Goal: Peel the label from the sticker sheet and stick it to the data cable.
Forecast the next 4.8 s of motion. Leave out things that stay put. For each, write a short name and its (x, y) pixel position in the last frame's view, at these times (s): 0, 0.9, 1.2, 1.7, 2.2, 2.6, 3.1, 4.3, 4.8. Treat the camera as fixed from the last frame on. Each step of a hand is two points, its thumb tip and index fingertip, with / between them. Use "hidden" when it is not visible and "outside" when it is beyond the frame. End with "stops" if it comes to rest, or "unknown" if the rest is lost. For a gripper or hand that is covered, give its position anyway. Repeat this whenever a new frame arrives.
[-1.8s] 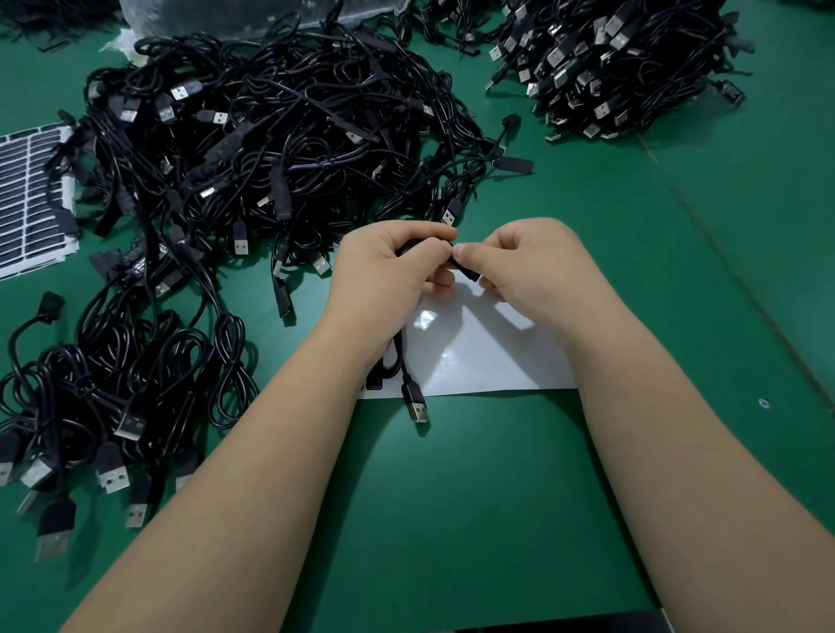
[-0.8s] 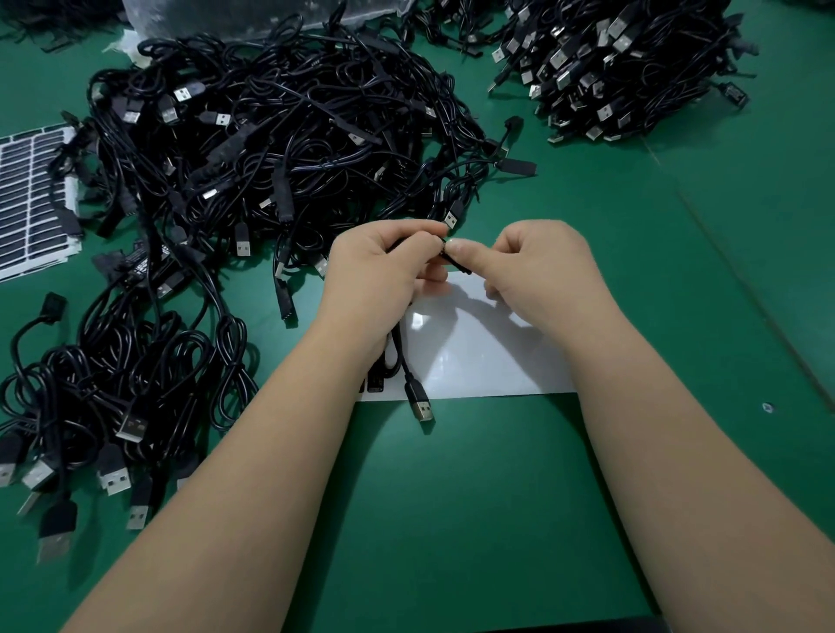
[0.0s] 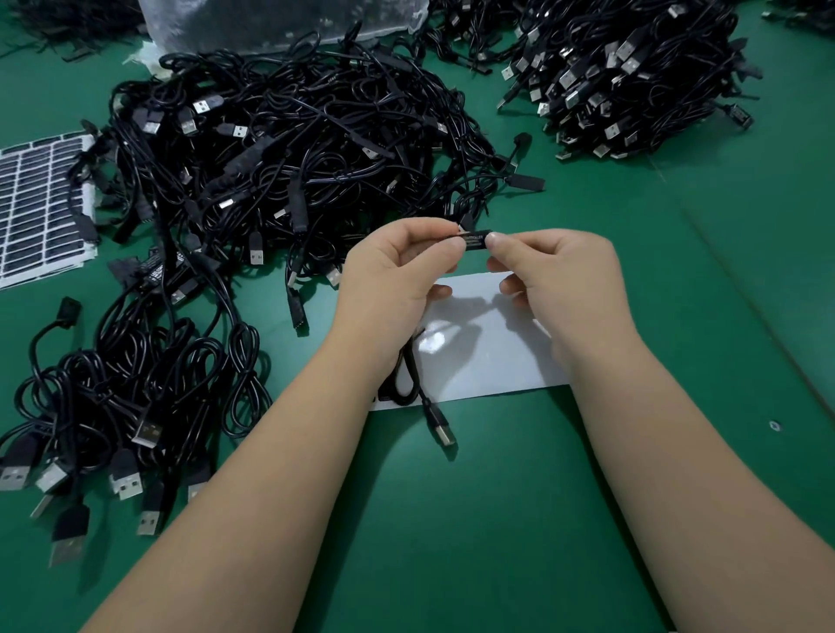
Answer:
black USB data cable: (407, 355) (425, 366) (427, 356) (437, 359) (437, 358) (436, 359) (434, 362) stops
small black printed label: (474, 240) (481, 245) (468, 238) (476, 245) (479, 248) (479, 249) (471, 253) (484, 259) (485, 255)
left hand: (456, 243)/(460, 232) (476, 264)/(466, 210) (459, 253)/(446, 216) (458, 268)/(461, 217) (459, 276)/(468, 222) (462, 258)/(470, 229) (462, 261)/(456, 222) (477, 262)/(465, 217) (476, 260)/(467, 215)
right hand: (490, 230)/(489, 252) (488, 231)/(486, 247) (486, 222)/(490, 232) (481, 238)/(491, 237) (480, 242)/(493, 238) (479, 244)/(491, 238) (467, 236)/(477, 245) (491, 239)/(489, 251) (489, 239)/(489, 244)

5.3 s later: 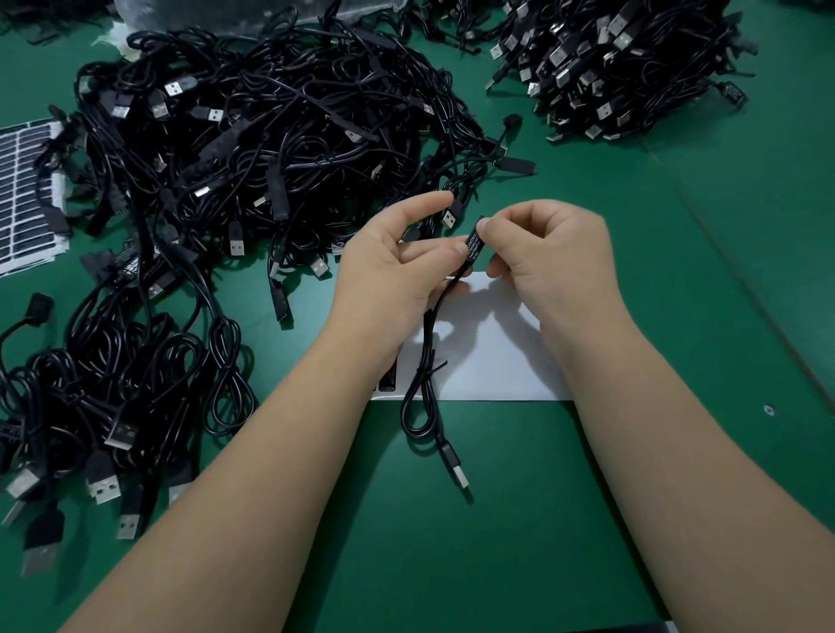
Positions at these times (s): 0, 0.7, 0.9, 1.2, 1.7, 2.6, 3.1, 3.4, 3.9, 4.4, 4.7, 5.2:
black USB data cable: (427, 358) (426, 357) (426, 355) (424, 356) (424, 351) (420, 342) (426, 341) (417, 338) (409, 335) (406, 329) (407, 335) (359, 344)
small black printed label: (474, 243) (468, 242) (471, 231) (470, 237) (466, 230) (476, 225) (486, 226) (479, 230) (469, 227) (465, 217) (465, 229) hidden
left hand: (468, 248)/(458, 199) (459, 246)/(448, 194) (456, 241)/(437, 190) (457, 243)/(440, 194) (453, 236)/(445, 194) (454, 251)/(481, 225) (463, 263)/(487, 225) (462, 235)/(476, 235) (447, 230)/(458, 254) (444, 225)/(454, 211) (452, 242)/(457, 219) (340, 224)/(377, 226)
right hand: (479, 221)/(482, 234) (478, 210)/(513, 233) (522, 185)/(501, 205) (479, 209)/(471, 207) (476, 219)/(464, 202) (463, 218)/(482, 201) (463, 212)/(496, 202) (495, 200)/(493, 198) (488, 210)/(466, 201) (486, 213)/(465, 194) (478, 214)/(466, 211) (497, 201)/(473, 211)

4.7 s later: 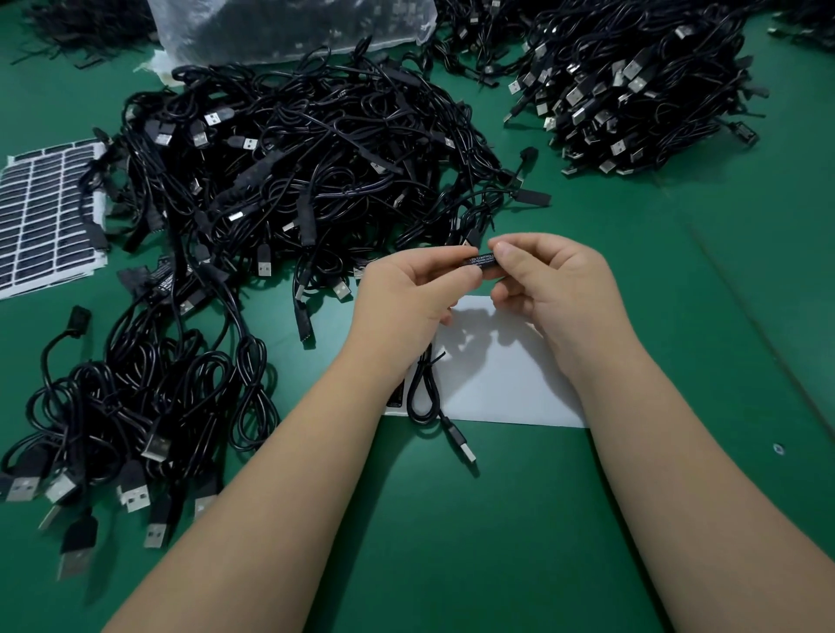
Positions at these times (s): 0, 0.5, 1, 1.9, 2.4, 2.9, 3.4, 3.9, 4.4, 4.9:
black USB data cable: (425, 360) (381, 369) (287, 372) (141, 377) stops
white sticker sheet: (498, 362) (498, 362) (498, 362) (498, 362) (484, 359) (534, 377) (488, 342) (498, 354) (498, 364) (490, 355)
small black printed label: hidden (410, 305) (410, 305) (410, 305) (410, 305) (410, 305) (410, 305) (410, 305) (441, 303) (480, 280)
left hand: (470, 272)/(475, 250) (366, 254)/(401, 256) (301, 357)/(176, 300) (406, 286)/(372, 248) (369, 277)/(363, 257) (429, 344)/(422, 349) (390, 263)/(413, 258) (408, 271)/(441, 274) (416, 273)/(439, 290) (395, 283)/(400, 282)
right hand: (496, 246)/(484, 244) (514, 234)/(491, 243) (508, 241)/(489, 248) (513, 249)/(496, 249) (505, 255)/(489, 256) (485, 259)/(478, 261) (453, 274)/(448, 255) (437, 284)/(435, 249) (446, 281)/(433, 272) (482, 261)/(486, 262)

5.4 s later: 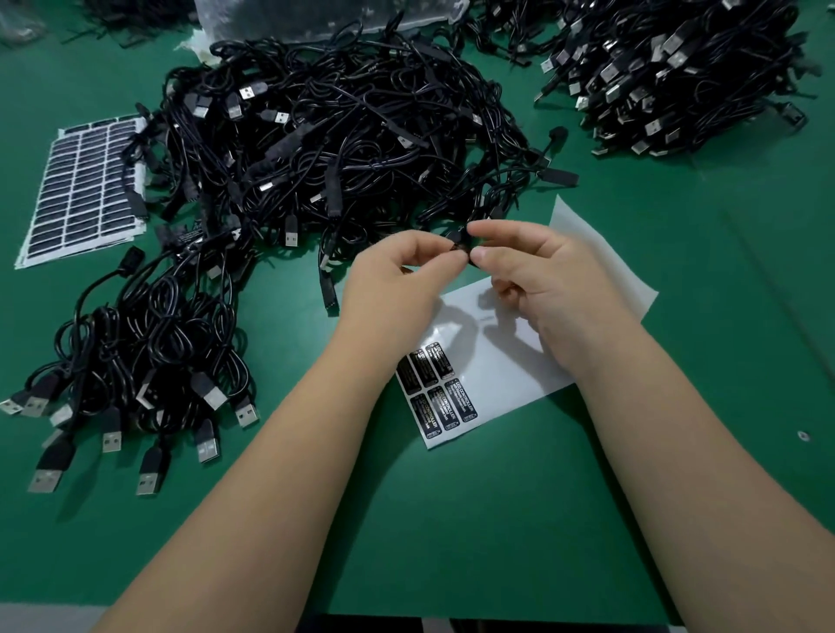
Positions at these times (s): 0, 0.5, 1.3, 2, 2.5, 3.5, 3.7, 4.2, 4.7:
small black printed label: (466, 243) (469, 232) (558, 200) (604, 199) (571, 199) (526, 193) (521, 194) (515, 192) (519, 203)
black USB data cable: hidden hidden hidden hidden (542, 156) (386, 314) (386, 314) (383, 313) (400, 313)
left hand: (460, 249)/(463, 252) (444, 245)/(462, 235) (538, 346)/(503, 270) (511, 190)/(515, 169) (558, 101)/(527, 131) (477, 248)/(490, 226) (474, 240)/(483, 214) (464, 243)/(478, 208) (475, 234)/(494, 210)
right hand: (467, 255)/(460, 237) (478, 240)/(483, 249) (560, 207)/(555, 216) (619, 194)/(612, 208) (603, 194)/(590, 215) (519, 231)/(537, 200) (509, 229)/(526, 201) (498, 229)/(517, 204) (526, 200)/(527, 212)

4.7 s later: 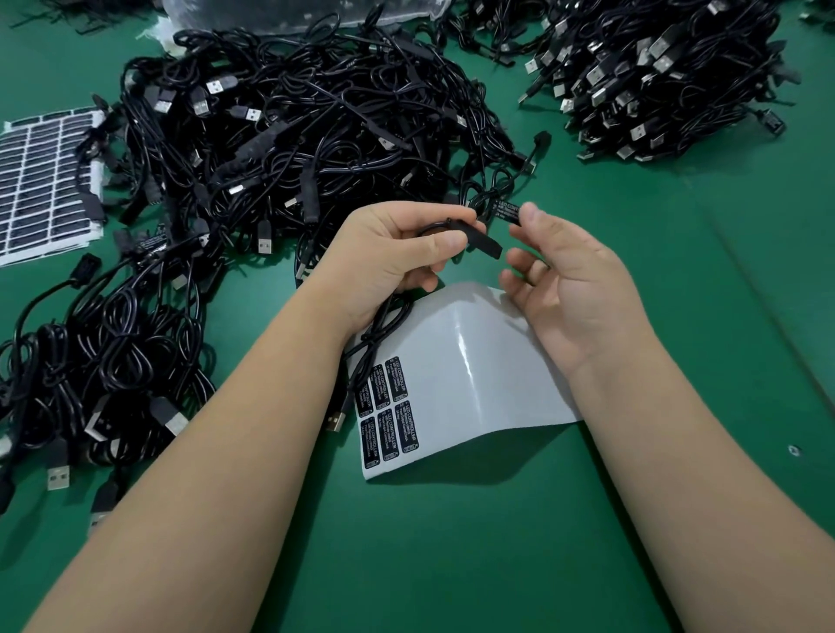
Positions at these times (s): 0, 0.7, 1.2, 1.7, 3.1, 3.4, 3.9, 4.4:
small black printed label: (508, 211) (478, 234) (476, 235) (477, 237) (477, 238) (484, 230) stops
right hand: (515, 208)/(516, 221) (485, 225)/(488, 244) (482, 229)/(490, 250) (485, 227)/(493, 249) (490, 227)/(524, 240) (526, 221)/(524, 220) (490, 234)/(497, 206) (500, 226)/(513, 218)

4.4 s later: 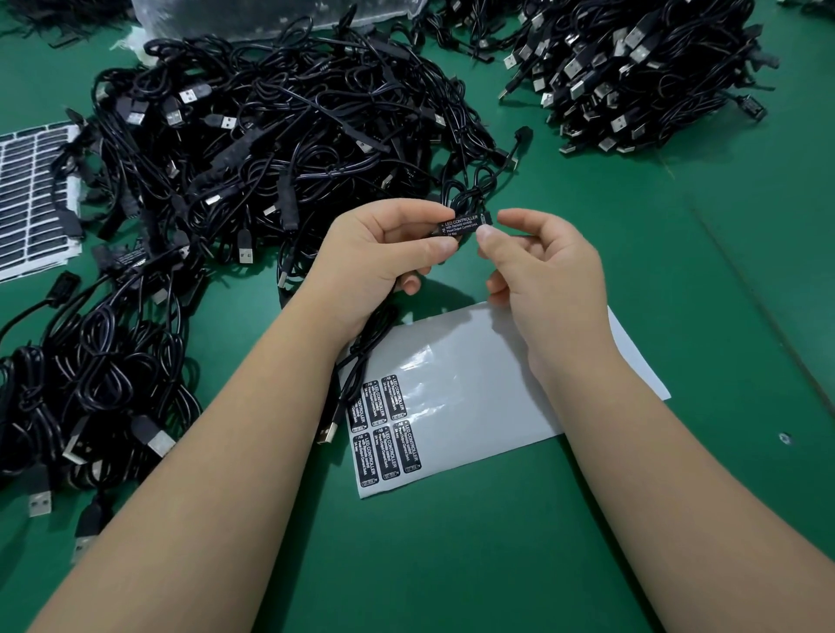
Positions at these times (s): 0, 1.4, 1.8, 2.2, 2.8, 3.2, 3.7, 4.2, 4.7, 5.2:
small black printed label: (463, 224) (500, 229) (500, 230) (486, 221) (491, 229) (490, 231) (485, 235) stops
black USB data cable: (372, 333) (409, 358) (413, 359) (412, 350) (402, 348) (401, 348) (398, 351) (406, 359) stops
left hand: (452, 248)/(454, 217) (485, 252)/(489, 231) (489, 260)/(491, 234) (478, 251)/(477, 237) (456, 256)/(479, 233) (456, 257)/(483, 237) (461, 236)/(475, 239) (462, 242)/(475, 245) (464, 245)/(478, 244) (464, 244)/(482, 242)
right hand: (481, 226)/(494, 216) (508, 216)/(505, 217) (511, 221)/(503, 228) (491, 230)/(496, 228) (493, 222)/(512, 222) (491, 227)/(510, 224) (487, 231)/(502, 230) (489, 219)/(498, 231) (494, 221)/(503, 234) (496, 220)/(503, 232)

